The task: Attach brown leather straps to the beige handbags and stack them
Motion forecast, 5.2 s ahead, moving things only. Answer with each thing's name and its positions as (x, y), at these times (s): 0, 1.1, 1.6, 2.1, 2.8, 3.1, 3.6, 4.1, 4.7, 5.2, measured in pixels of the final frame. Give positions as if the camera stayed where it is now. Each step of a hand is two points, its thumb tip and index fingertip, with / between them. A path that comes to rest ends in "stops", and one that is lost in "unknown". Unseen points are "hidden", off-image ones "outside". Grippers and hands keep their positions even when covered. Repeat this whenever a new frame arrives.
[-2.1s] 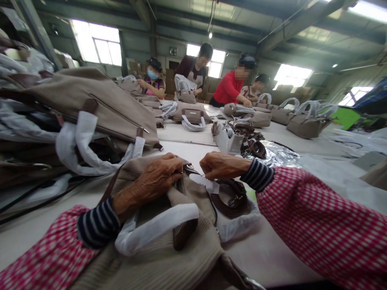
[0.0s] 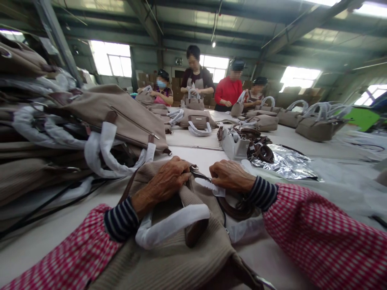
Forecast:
beige corduroy handbag: (174, 232) (173, 234) (176, 234) (176, 234) (170, 238) (174, 236) (179, 231) (182, 231) (178, 231) (175, 229)
coiled brown leather strap: (235, 201) (217, 203) (217, 202) (217, 202) (219, 196) (215, 196) (218, 193) (213, 192) (213, 191) (219, 191)
left hand: (189, 172)/(188, 179) (188, 172)/(185, 178) (189, 173)/(185, 179) (181, 179)/(188, 179) (187, 174)/(178, 165) (190, 170)/(184, 165) (193, 179)/(194, 182) (191, 185)/(193, 188) (191, 183)/(190, 186) (189, 180)/(191, 183)
right hand: (216, 178)/(216, 180) (204, 183)/(206, 189) (200, 183)/(201, 187) (197, 182)/(202, 188) (195, 176)/(191, 179) (191, 174)/(191, 180) (206, 179)/(205, 185) (204, 161)/(208, 166) (204, 165)/(206, 167) (216, 177)/(213, 176)

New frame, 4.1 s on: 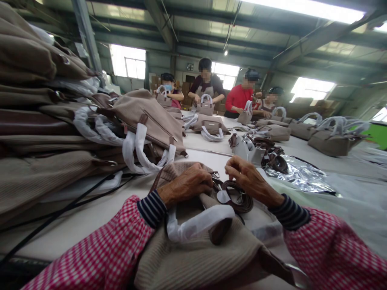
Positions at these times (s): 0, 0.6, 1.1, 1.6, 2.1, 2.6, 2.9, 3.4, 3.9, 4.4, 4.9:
beige corduroy handbag: (203, 230) (198, 230) (197, 228) (195, 226) (198, 228) (197, 229) (198, 229) (197, 228) (199, 226) (198, 227) (196, 224)
left hand: (211, 188)/(212, 191) (210, 186)/(209, 189) (209, 183)/(210, 186) (214, 179)/(210, 183) (217, 174)/(210, 180) (215, 175)/(209, 181) (216, 175)/(211, 180) (216, 177)/(212, 181) (217, 175)/(211, 180) stops
right hand: (226, 166)/(229, 171) (226, 169)/(227, 171) (235, 182)/(232, 181) (232, 179)/(232, 184) (228, 166)/(229, 170) (234, 184)/(231, 188) (235, 178)/(234, 181) (214, 169)/(213, 173) (213, 168)/(214, 174) (214, 171)/(215, 176) (215, 172)/(214, 178)

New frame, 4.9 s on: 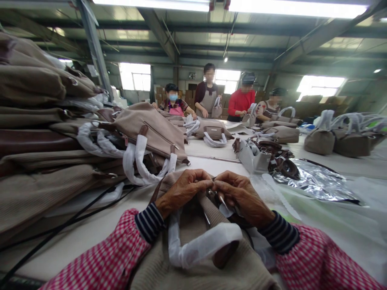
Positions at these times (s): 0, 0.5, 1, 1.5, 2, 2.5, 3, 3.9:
beige corduroy handbag: (197, 240) (199, 231) (199, 236) (196, 244) (200, 253) (202, 278) outside (176, 280)
coiled brown leather strap: (236, 212) (236, 213) (231, 214) (240, 209) (246, 213) (256, 205) (228, 216) (225, 215)
left hand: (215, 183)/(211, 188) (215, 185)/(212, 190) (213, 183)/(209, 190) (213, 190)/(213, 187) (209, 208)/(223, 212) (202, 205)/(211, 217) (210, 209)/(218, 224) (195, 209)/(203, 212)
right hand: (215, 181)/(215, 187) (213, 184)/(215, 190) (212, 185)/(213, 189) (235, 183)/(232, 181) (247, 234)/(239, 227) (245, 216)/(245, 215) (225, 241)/(227, 232) (222, 241)/(220, 227)

